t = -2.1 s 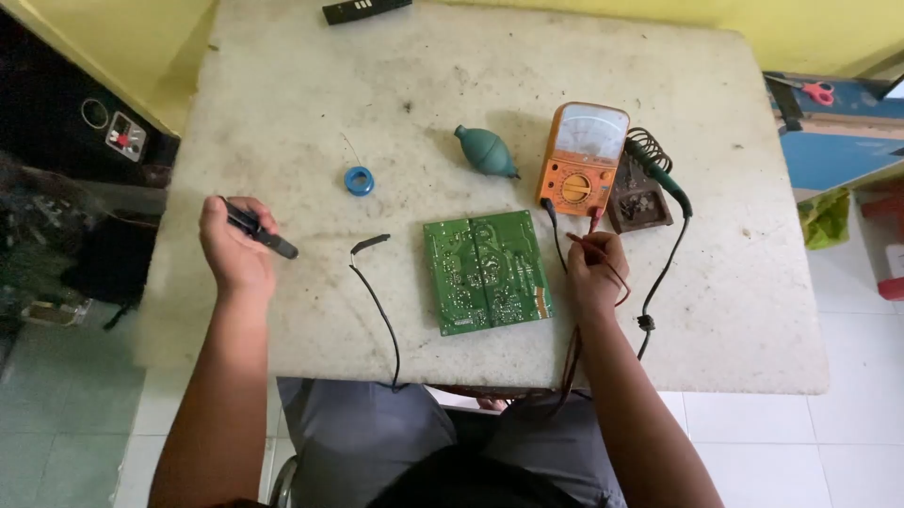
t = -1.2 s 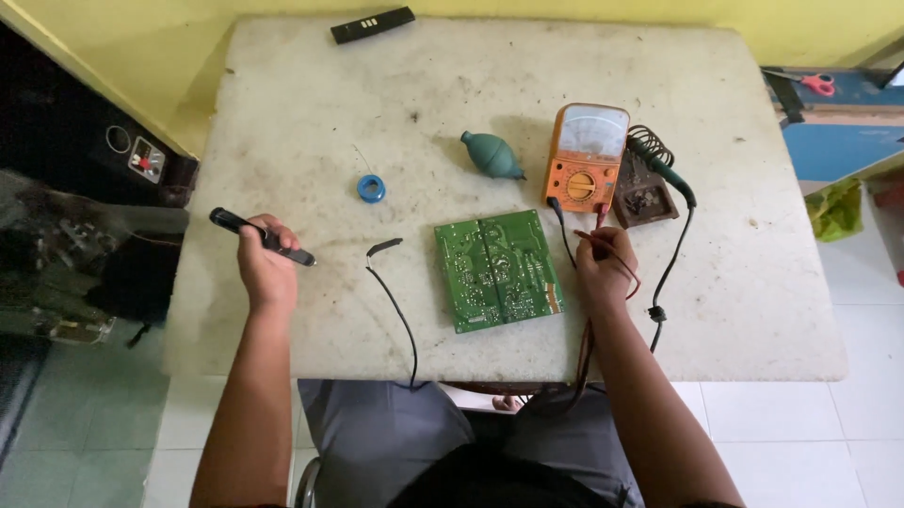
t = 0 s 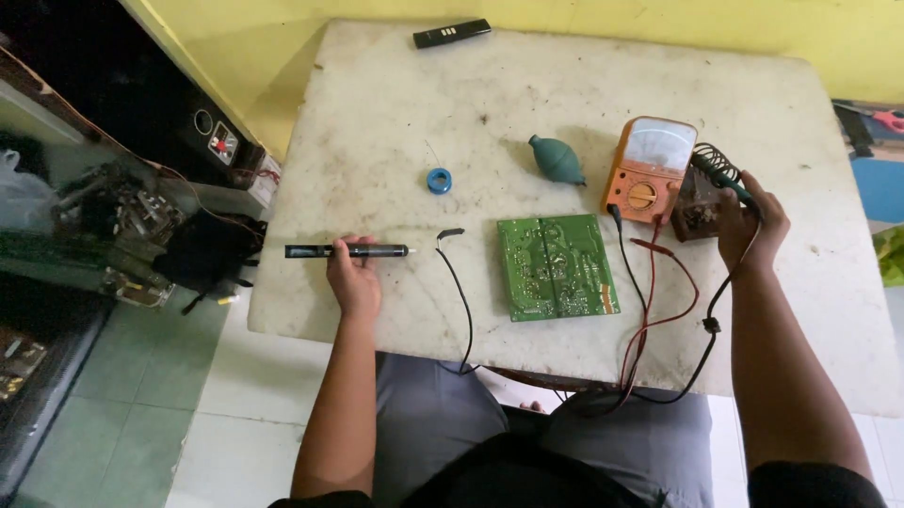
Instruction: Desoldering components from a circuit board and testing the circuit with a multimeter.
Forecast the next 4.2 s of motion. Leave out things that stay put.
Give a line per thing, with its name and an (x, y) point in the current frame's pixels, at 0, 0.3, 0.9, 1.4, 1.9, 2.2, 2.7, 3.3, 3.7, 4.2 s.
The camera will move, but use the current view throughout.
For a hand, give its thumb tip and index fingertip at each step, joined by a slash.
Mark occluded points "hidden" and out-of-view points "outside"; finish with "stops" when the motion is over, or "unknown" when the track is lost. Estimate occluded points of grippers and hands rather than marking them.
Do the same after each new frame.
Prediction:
black and silver desoldering pump: (350, 250) (348, 251) (317, 277) (499, 369) (514, 338) (507, 331) (505, 324) (505, 330) (399, 331) (387, 323)
teal soldering iron: (734, 188) (754, 191) (751, 356) (637, 344) (630, 361) stops
left hand: (336, 240)/(353, 241) (338, 241)/(353, 242) (309, 267)/(319, 267) (515, 388)/(506, 352) (526, 345)/(521, 322) (517, 335)/(514, 317) (515, 327)/(513, 312) (512, 332)/(518, 318) (387, 355)/(414, 331) (351, 341)/(400, 328)
right hand: (728, 190)/(743, 174) (794, 209)/(788, 200) (768, 406)/(755, 389) (635, 359)/(629, 334) (620, 355)/(626, 361) (621, 359)/(627, 370) (615, 355)/(619, 360) stops

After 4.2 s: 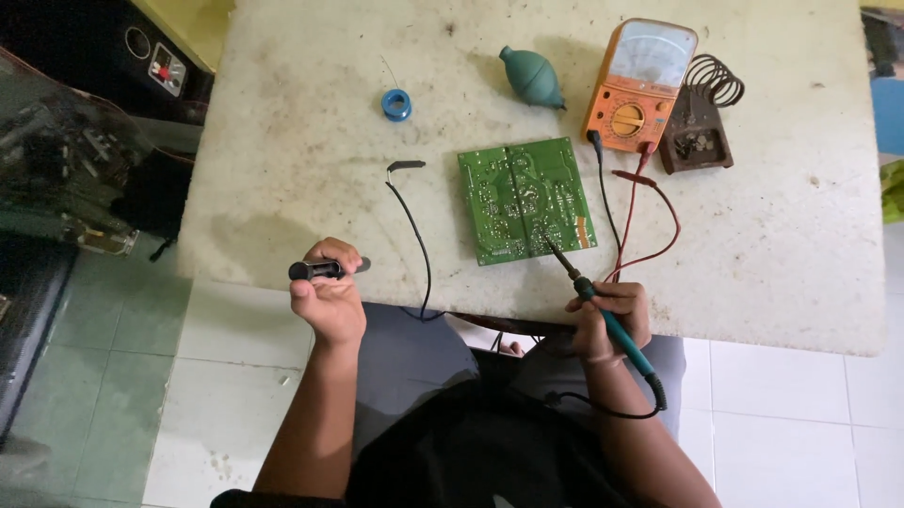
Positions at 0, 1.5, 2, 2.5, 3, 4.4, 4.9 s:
black and silver desoldering pump: (329, 268) (332, 246) (311, 253) (308, 253) (279, 255) (437, 257) (438, 264)
teal soldering iron: (596, 302) (593, 300) (593, 300) (593, 301) (593, 301) (554, 288) (552, 287)
left hand: (283, 290)/(347, 273) (325, 242)/(324, 229) (343, 240)/(335, 249) (337, 238)/(334, 247) (249, 255)/(277, 251) (447, 264)/(433, 247) (448, 270)/(433, 254)
right hand: (588, 300)/(592, 304) (583, 299)/(590, 302) (586, 297)/(591, 302) (585, 298)/(591, 301) (585, 298)/(591, 301) (547, 289)/(551, 289) (545, 288)/(548, 288)

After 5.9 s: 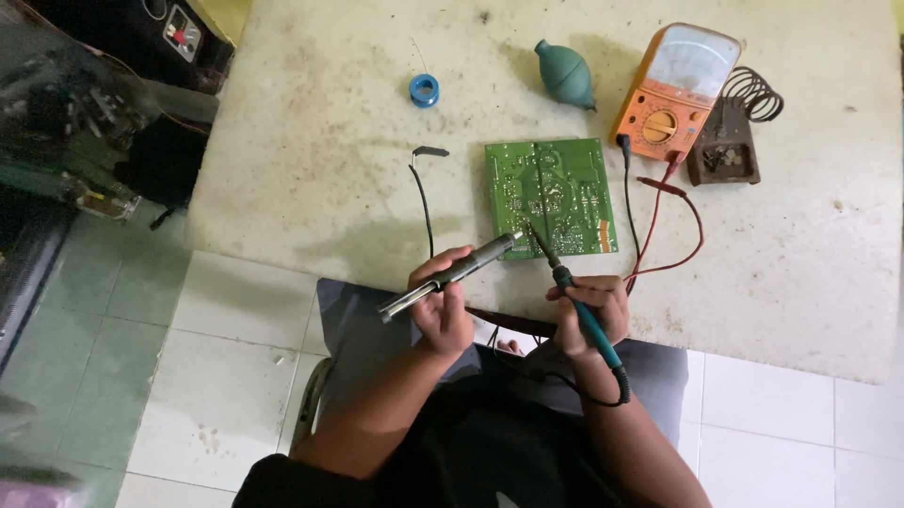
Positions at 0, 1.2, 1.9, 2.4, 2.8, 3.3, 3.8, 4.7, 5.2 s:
black and silver desoldering pump: (449, 275) (358, 249) (352, 240) (413, 266) (432, 261) (444, 253) (447, 256) stops
left hand: (452, 283)/(447, 265) (335, 252)/(371, 231) (373, 238)/(372, 230) (426, 265)/(426, 253) (435, 263)/(429, 248) (450, 258)/(443, 238) (458, 257)/(448, 245) stops
right hand: (565, 294)/(568, 294) (564, 293)/(566, 294) (567, 294)/(570, 295) (587, 302)/(603, 274) (565, 290)/(576, 276) (559, 276)/(568, 277) stops

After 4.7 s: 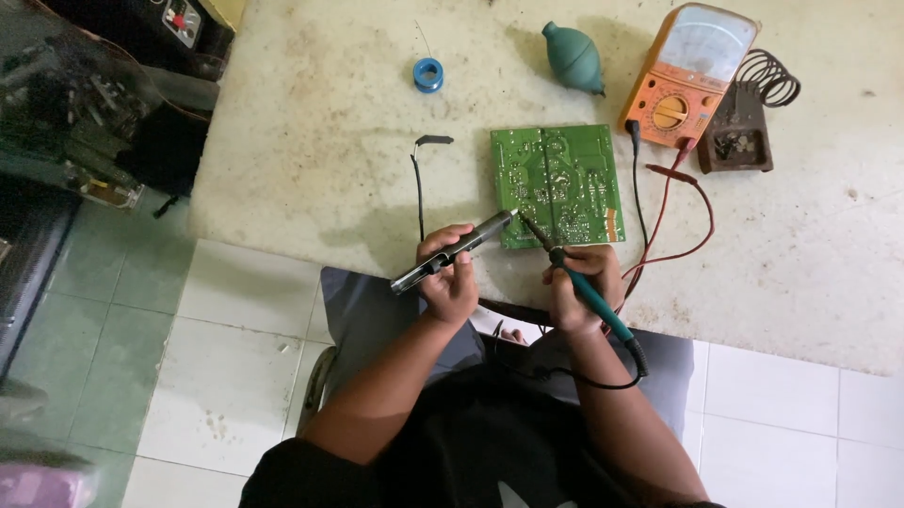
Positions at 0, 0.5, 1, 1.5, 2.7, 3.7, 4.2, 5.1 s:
black and silver desoldering pump: (452, 253) (452, 252) (452, 252) (452, 253) (347, 253) (377, 232) (349, 239) (467, 239)
teal soldering iron: (572, 274) (572, 273) (570, 274) (570, 275) (576, 274) (573, 275) (579, 279) (626, 282)
left hand: (464, 251)/(456, 240) (465, 251)/(456, 240) (460, 250)/(453, 240) (460, 252)/(455, 242) (304, 258)/(359, 256) (381, 236)/(356, 214) (358, 241)/(366, 233) (483, 243)/(469, 226)
right hand: (566, 265)/(569, 262) (564, 264)/(568, 265) (564, 264)/(568, 265) (563, 264)/(568, 257) (563, 264)/(569, 262) (565, 265)/(567, 264) (566, 266)/(574, 262) (637, 289)/(626, 266)

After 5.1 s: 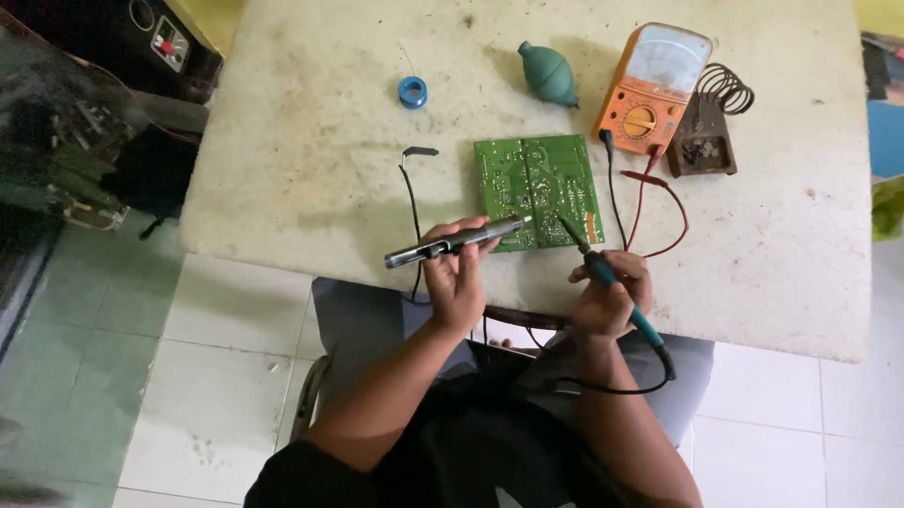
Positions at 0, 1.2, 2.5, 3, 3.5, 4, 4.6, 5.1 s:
black and silver desoldering pump: (456, 241) (465, 197) (465, 205) (425, 260) (446, 268) (431, 245) (433, 241) (418, 244)
teal soldering iron: (609, 279) (592, 256) (595, 258) (598, 259) (598, 259) (601, 260) (603, 264) (603, 280)
left hand: (471, 245)/(457, 229) (470, 197)/(470, 184) (474, 205)/(477, 195) (443, 265)/(448, 270) (423, 280)/(464, 282) (420, 237)/(448, 252) (447, 248)/(454, 238) (426, 238)/(425, 235)
right hand: (620, 285)/(609, 265) (582, 250)/(586, 245) (586, 252)/(591, 249) (591, 255)/(594, 253) (590, 256)/(594, 252) (591, 256)/(595, 254) (593, 259)/(596, 256) (598, 277)/(604, 270)

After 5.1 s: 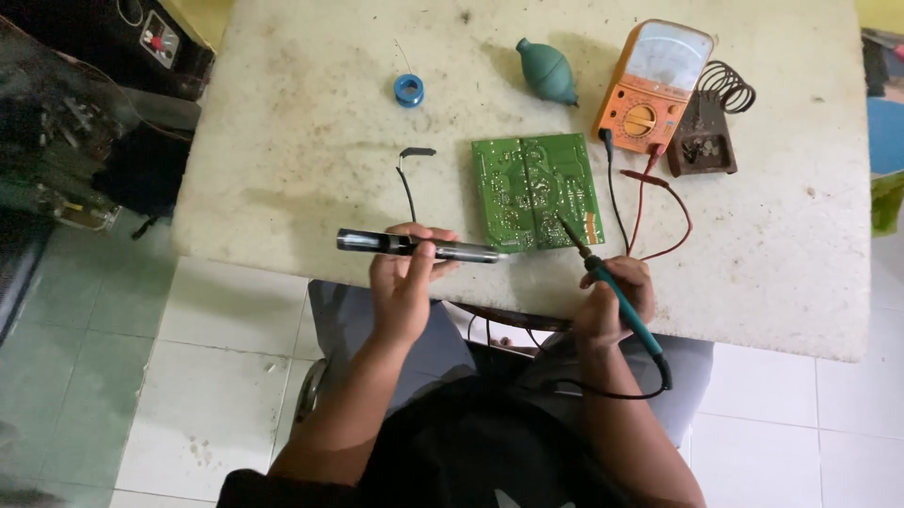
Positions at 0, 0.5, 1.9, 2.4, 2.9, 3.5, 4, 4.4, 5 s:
black and silver desoldering pump: (420, 247) (476, 214) (474, 214) (472, 218) (428, 248) (444, 244) (469, 242) (454, 240) (444, 240)
teal soldering iron: (607, 282) (612, 273) (600, 277) (601, 275) (601, 274) (600, 275) (600, 276) (609, 284) (578, 296)
left hand: (428, 241)/(427, 237) (481, 213)/(479, 204) (481, 208)/(479, 204) (479, 209)/(478, 209) (409, 252)/(449, 255) (435, 237)/(465, 263) (476, 255)/(470, 237) (465, 247)/(470, 244) (474, 245)/(466, 244)
right hand: (602, 279)/(608, 271) (600, 261)/(612, 259) (588, 267)/(596, 271) (589, 267)/(598, 270) (588, 266)/(596, 267) (588, 267)/(596, 268) (587, 268)/(597, 267) (595, 274)/(606, 274) (557, 293)/(556, 278)

